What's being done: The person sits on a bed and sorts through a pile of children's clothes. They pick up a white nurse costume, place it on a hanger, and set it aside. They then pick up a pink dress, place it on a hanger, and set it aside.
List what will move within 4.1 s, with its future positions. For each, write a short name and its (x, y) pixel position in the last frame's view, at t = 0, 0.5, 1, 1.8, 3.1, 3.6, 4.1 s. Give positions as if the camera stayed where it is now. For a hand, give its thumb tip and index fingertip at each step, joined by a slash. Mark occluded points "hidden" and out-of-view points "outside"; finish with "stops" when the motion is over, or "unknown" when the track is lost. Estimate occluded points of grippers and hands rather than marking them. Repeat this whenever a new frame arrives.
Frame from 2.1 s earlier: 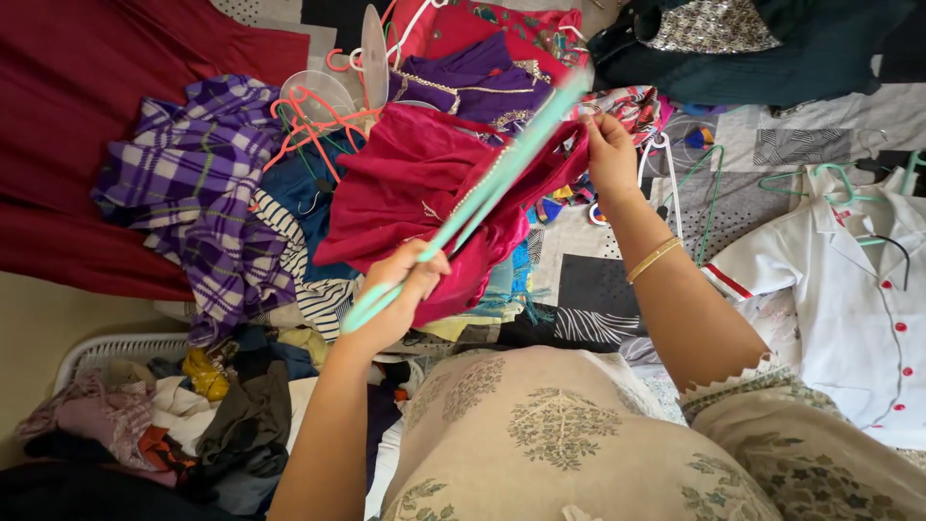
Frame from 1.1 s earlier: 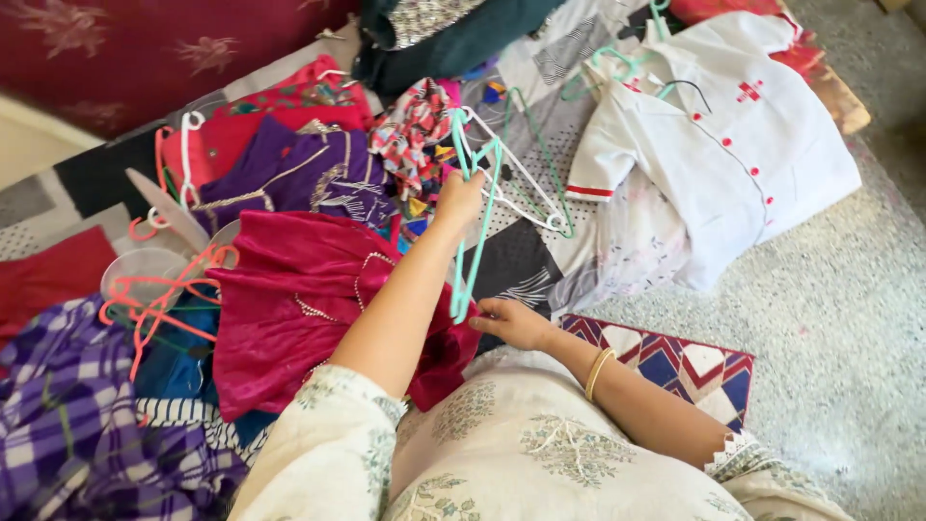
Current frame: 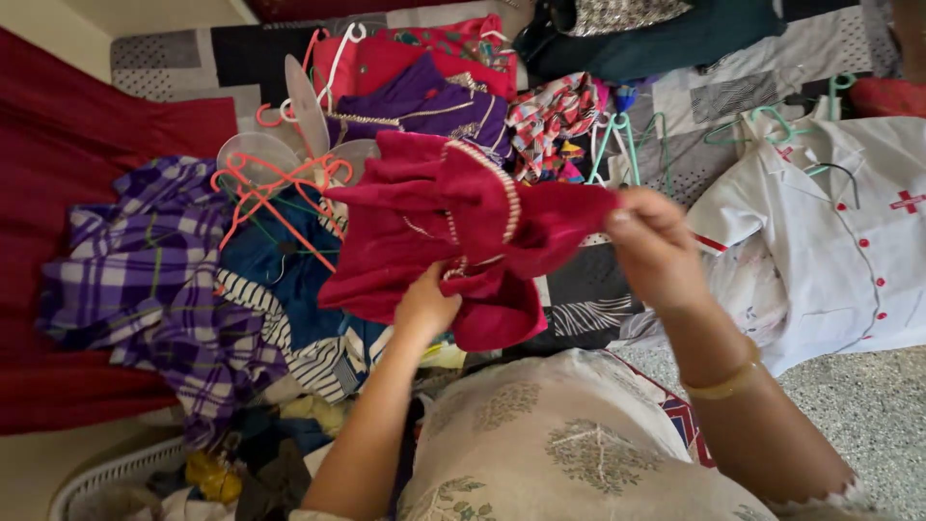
pink satin dress with bow: (449, 232) (568, 160) outside (684, 12) stops
large coral plastic hanger: (289, 210) (289, 210) (289, 210) (289, 210) (324, 143) (360, 39) outside
thin green wire hanger: (275, 232) hidden hidden hidden (318, 164) (423, 148) outside
left hand: (455, 295)/(441, 259) outside outside (436, 233)/(423, 224) (356, 174)/(364, 187) (408, 160)/(420, 159) (552, 127)/(565, 117)
right hand: (624, 219)/(615, 214) outside outside (606, 159)/(589, 148) (550, 208)/(541, 203) (538, 164)/(523, 169) (682, 75)/(650, 64)

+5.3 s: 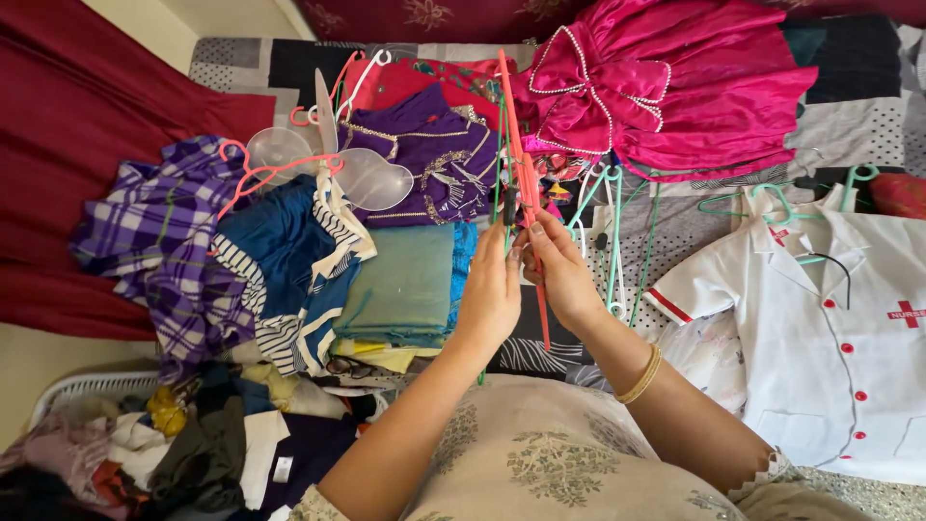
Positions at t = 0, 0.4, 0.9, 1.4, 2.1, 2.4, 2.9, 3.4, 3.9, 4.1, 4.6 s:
large coral plastic hanger: (524, 181) (579, 109) (492, 264) (411, 315) (399, 225) (430, 213) (408, 215) (392, 226) (466, 233) (474, 232) (482, 233)
thin green wire hanger: (503, 195) (463, 184) (484, 284) (477, 297) (467, 246) (487, 246) (467, 253) (459, 254) (516, 258) (523, 264) (535, 266)
small coral plastic hanger: (272, 174) (272, 174) (272, 174) (272, 174) (272, 174) (272, 174) (243, 186) outside (338, 295) (365, 314) (362, 312)
white and navy striped garment: (289, 304) (289, 304) (289, 304) (289, 304) (289, 304) (289, 304) (289, 304) (239, 155) (283, 235) (325, 253) (321, 258)
blue satin garment: (278, 246) (278, 246) (278, 246) (278, 246) (278, 246) (278, 246) (278, 246) (97, 164) (331, 275) (373, 296) (362, 293)
left hand: (517, 250)/(510, 210) (449, 232)/(447, 215) (439, 259)/(454, 240) (427, 263)/(431, 247) (282, 226)/(263, 216) (262, 225)/(229, 203) (238, 194)/(231, 204) (0, 97)/outside (347, 326)/(342, 304) (374, 349)/(376, 324) (298, 314)/(297, 326)
right hand: (538, 226)/(524, 217) (603, 190)/(598, 173) (568, 233)/(553, 232) (495, 286)/(490, 278) (476, 238)/(496, 254) (501, 245)/(517, 266) (481, 252)/(498, 263) (475, 251)/(489, 265) (534, 261)/(538, 274) (542, 265)/(547, 277) (558, 272)/(559, 280)

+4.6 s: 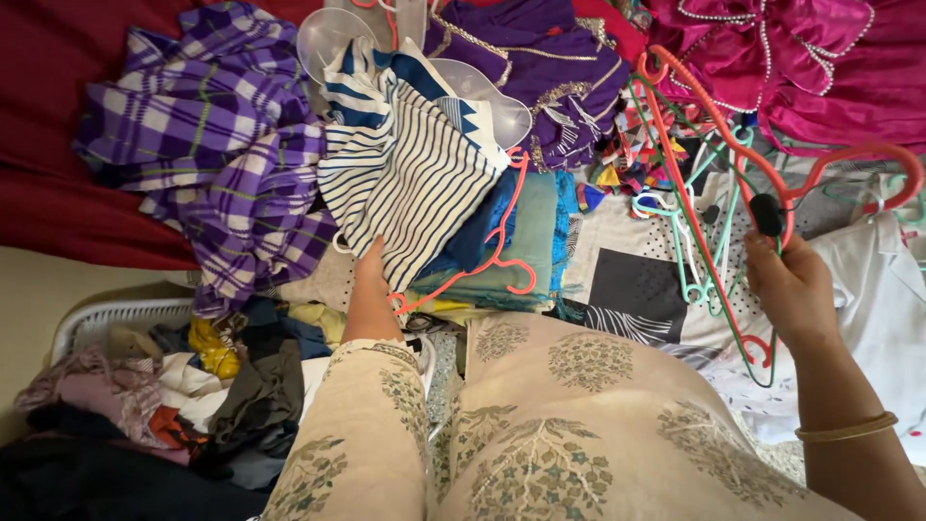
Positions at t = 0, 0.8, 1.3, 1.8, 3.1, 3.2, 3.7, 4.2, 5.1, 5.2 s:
large coral plastic hanger: (723, 188) (696, 195) (734, 217) (673, 199) (528, 223) (521, 219) (553, 213) (595, 168) (866, 204) (858, 236)
thin green wire hanger: (716, 229) (692, 236) (723, 258) (672, 233) (534, 277) (533, 266) (522, 262) (573, 231) (760, 266) (748, 303)
small coral plastic hanger: (485, 258) (485, 258) (485, 258) (485, 258) (441, 254) (438, 253) (445, 207) (476, 218) (693, 176) (726, 200)
white and navy striped garment: (405, 174) (412, 176) (413, 169) (414, 170) (414, 166) (407, 160) (401, 135) (380, 88) (357, 103) (357, 103)
blue satin garment: (475, 232) (475, 232) (475, 232) (475, 232) (475, 232) (475, 232) (437, 223) (397, 230) (457, 205) (457, 205)
left hand: (380, 234)/(372, 245) (489, 208)/(484, 188) (491, 188)/(488, 188) (421, 319)/(420, 317) (377, 221)/(376, 234) (381, 214)/(375, 222) (361, 138)/(358, 142) outside (563, 258)/(549, 202) (629, 269)/(655, 222)
right hand: (752, 241)/(746, 250) (729, 247)/(728, 257) (757, 273)/(749, 278) (702, 241)/(700, 250) (512, 283)/(506, 286) (508, 271)/(502, 276) (534, 220)/(521, 224) (549, 217)/(537, 213) (765, 246)/(741, 234) (787, 265)/(755, 247)

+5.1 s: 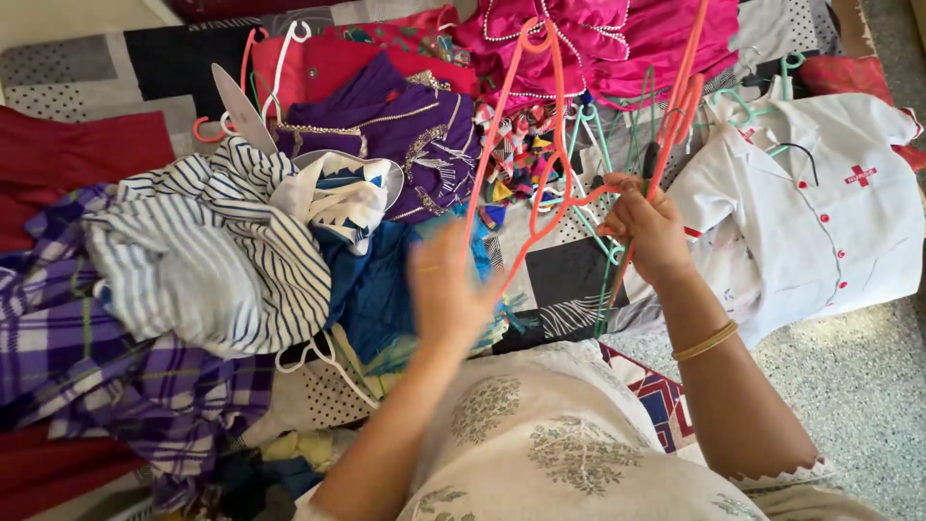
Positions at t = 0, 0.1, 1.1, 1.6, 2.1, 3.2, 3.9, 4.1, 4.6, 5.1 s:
large coral plastic hanger: (673, 123) (680, 148) (584, 202) (668, 176) (634, 166) (588, 255) (544, 195) (554, 198) (568, 221) (597, 230)
thin green wire hanger: (634, 203) (639, 235) (571, 238) (663, 211) (637, 198) (584, 265) (554, 219) (561, 218) (568, 250) (569, 246)
small coral plastic hanger: (524, 159) (540, 165) (575, 187) (679, 166) (638, 153) (592, 253) (537, 193) (551, 193) (565, 205) (563, 197)
left hand: (482, 270)/(446, 229) (538, 253)/(536, 206) (580, 231)/(577, 202) (538, 257)/(538, 242) (527, 284)/(520, 275) (550, 291)/(536, 277) (525, 262)/(518, 270) (541, 259)/(530, 260) (518, 266)/(534, 278) (529, 266)/(533, 280)
right hand: (627, 186)/(607, 185) (648, 192)/(620, 190) (574, 198)/(552, 205) (648, 184)/(657, 200) (619, 184)/(632, 202) (623, 246)/(619, 229) (585, 185)/(576, 192) (538, 254)/(524, 255) (605, 172)/(608, 137) (624, 182)/(624, 169)

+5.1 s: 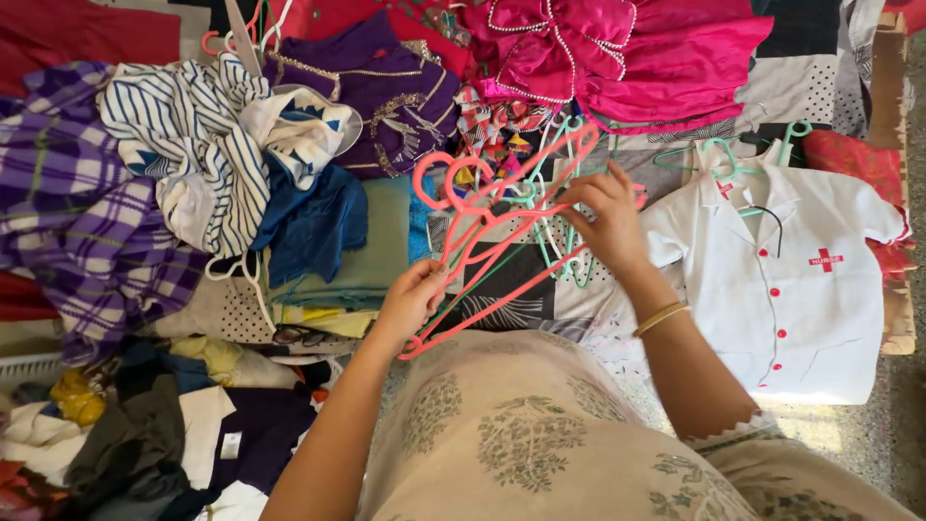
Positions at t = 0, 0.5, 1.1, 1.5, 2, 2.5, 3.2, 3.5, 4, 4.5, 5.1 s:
large coral plastic hanger: (521, 253) (547, 301) (550, 283) (514, 232) (529, 236) (555, 238) (565, 240) (571, 225) (550, 185) (544, 236) (477, 192)
thin green wire hanger: (492, 260) (451, 221) (510, 191) (477, 191) (483, 197) (488, 203) (491, 235) (479, 216) (498, 212) (493, 220) (486, 230)
small coral plastic hanger: (495, 210) (465, 195) (524, 176) (483, 174) (456, 166) (499, 179) (486, 211) (477, 193) (512, 172) (479, 196) (470, 169)
left hand: (445, 269)/(447, 284) (470, 261)/(464, 267) (486, 236)/(478, 235) (450, 237)/(439, 239) (434, 225)/(427, 224) (462, 224)/(458, 221) (455, 242)/(452, 244) (452, 237)/(450, 237) (463, 229)/(467, 229) (458, 235)/(440, 221) (430, 211)/(431, 219)
right hand: (562, 213)/(563, 200) (627, 292)/(631, 278) (605, 277)/(612, 275) (574, 233)/(570, 231) (564, 212)/(571, 209) (593, 212)/(601, 203) (568, 205)/(572, 206) (579, 184)/(579, 184) (587, 158)/(581, 159) (592, 199)/(587, 199) (582, 136)/(590, 118)

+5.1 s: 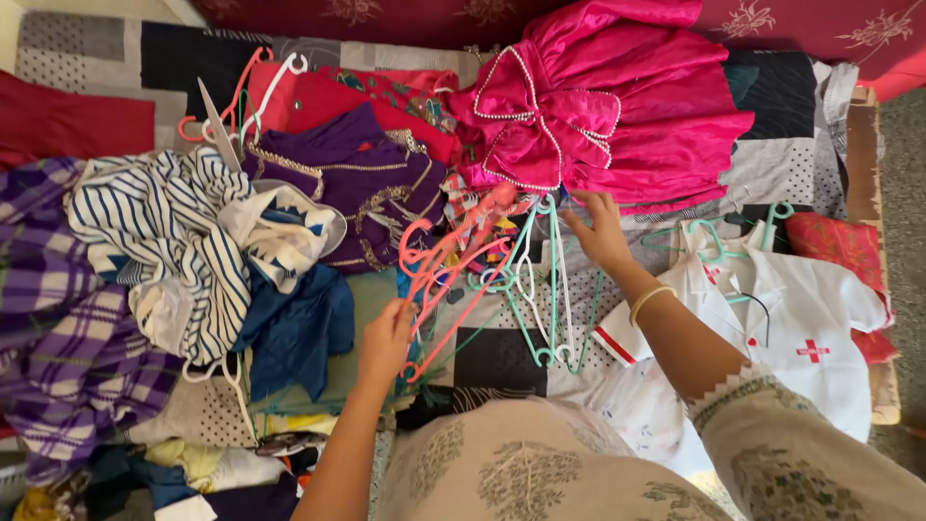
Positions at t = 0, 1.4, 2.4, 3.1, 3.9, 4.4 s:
pink satin dress with bow: (600, 113) (600, 113) (600, 113) (498, 272) (503, 299) (520, 312)
large coral plastic hanger: (460, 282) (441, 237) (512, 333) (533, 219) (690, 393) (647, 421)
thin green wire hanger: (470, 321) (445, 316) hidden hidden hidden hidden
small coral plastic hanger: (451, 253) (436, 210) (415, 341) (402, 332) hidden hidden
left hand: (411, 306)/(413, 311) (414, 283)/(419, 287) (466, 363)/(451, 359) (470, 383)/(466, 374) (440, 330)/(460, 314) (540, 387)/(536, 373)
right hand: (563, 220)/(569, 201) (568, 206)/(575, 164) (558, 308)/(564, 288) (510, 265)/(520, 299) (758, 453)/(749, 456) (696, 462)/(692, 458)

